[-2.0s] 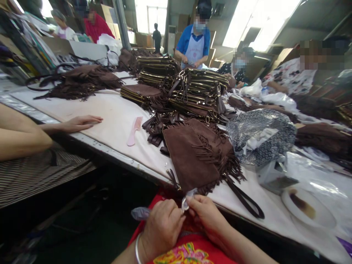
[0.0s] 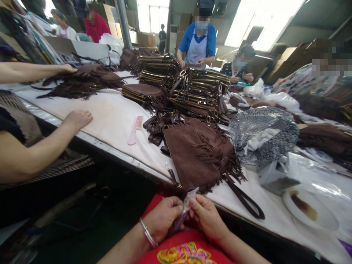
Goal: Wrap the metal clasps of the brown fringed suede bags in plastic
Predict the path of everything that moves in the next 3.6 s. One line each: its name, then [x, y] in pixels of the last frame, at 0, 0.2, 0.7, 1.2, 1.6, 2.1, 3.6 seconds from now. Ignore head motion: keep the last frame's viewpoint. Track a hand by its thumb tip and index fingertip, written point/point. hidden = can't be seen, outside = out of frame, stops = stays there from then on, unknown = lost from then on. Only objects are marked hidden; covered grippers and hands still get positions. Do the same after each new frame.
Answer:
brown fringed suede bag: [199, 156] [198, 157] [198, 156] [200, 156] [201, 156] [201, 157] [208, 147]
small translucent plastic wrap: [186, 204] [186, 204] [185, 204] [187, 200] [191, 205] [192, 203] [223, 194]
left hand: [189, 206]/[186, 211] [191, 210]/[191, 212] [193, 209]/[192, 213] [185, 215]/[186, 212] [194, 210]/[194, 218] [189, 203]/[188, 211] [223, 182]/[223, 184]
right hand: [191, 200]/[192, 213] [191, 201]/[192, 212] [189, 201]/[192, 214] [191, 196]/[193, 209] [197, 198]/[196, 209] [202, 201]/[197, 212] [223, 205]/[224, 201]

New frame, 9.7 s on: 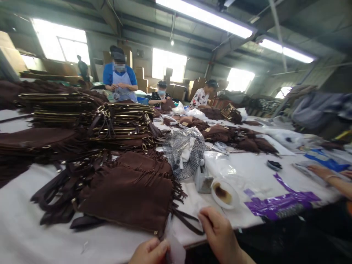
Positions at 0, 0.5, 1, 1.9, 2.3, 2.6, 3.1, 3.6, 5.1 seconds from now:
small translucent plastic wrap: [174, 246] [176, 245] [178, 244] [168, 240] [174, 249] [172, 253] outside outside outside
right hand: [203, 215]/[200, 218] [238, 182]/[235, 185] [240, 184]/[238, 184] [170, 249]/[173, 257] [173, 231]/[175, 244] [177, 254]/[184, 262] [177, 261]/outside outside outside

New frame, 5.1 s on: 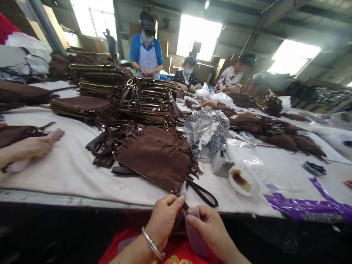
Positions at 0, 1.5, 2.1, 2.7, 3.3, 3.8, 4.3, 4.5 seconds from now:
small translucent plastic wrap: [194, 230] [179, 218] [168, 213] [170, 201] [167, 206] [166, 208] [163, 207] [163, 209]
left hand: [185, 196]/[181, 210] [176, 209]/[173, 220] [168, 203]/[166, 213] [174, 196]/[173, 207] [169, 202]/[169, 214] [168, 197]/[169, 213] [162, 200]/[164, 215] [158, 198]/[165, 218]
right hand: [187, 217]/[192, 223] [180, 198]/[183, 207] [174, 204]/[177, 215] [172, 209]/[172, 218] [174, 201]/[169, 206] [167, 202]/[168, 203] [171, 203]/[167, 206] [169, 207]/[168, 211]

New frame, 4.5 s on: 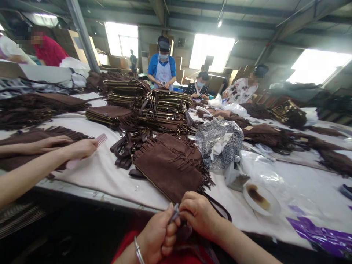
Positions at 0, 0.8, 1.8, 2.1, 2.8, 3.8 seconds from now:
left hand: [171, 202]/[177, 222] [170, 203]/[180, 224] [175, 207]/[179, 223] [179, 211]/[180, 225] [176, 209]/[176, 227] [174, 210]/[177, 229]
right hand: [181, 213]/[181, 216] [183, 210]/[183, 220] [187, 214]/[179, 208] [182, 217]/[180, 221] stops

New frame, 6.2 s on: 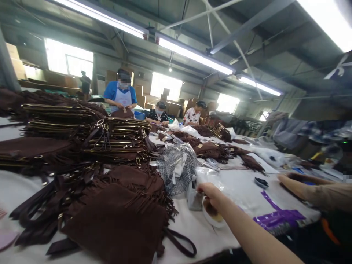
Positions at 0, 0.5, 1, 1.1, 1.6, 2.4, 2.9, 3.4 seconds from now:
right hand: [198, 186]/[199, 190] [201, 200]/[200, 203] [182, 235]/[183, 246] outside outside outside outside outside

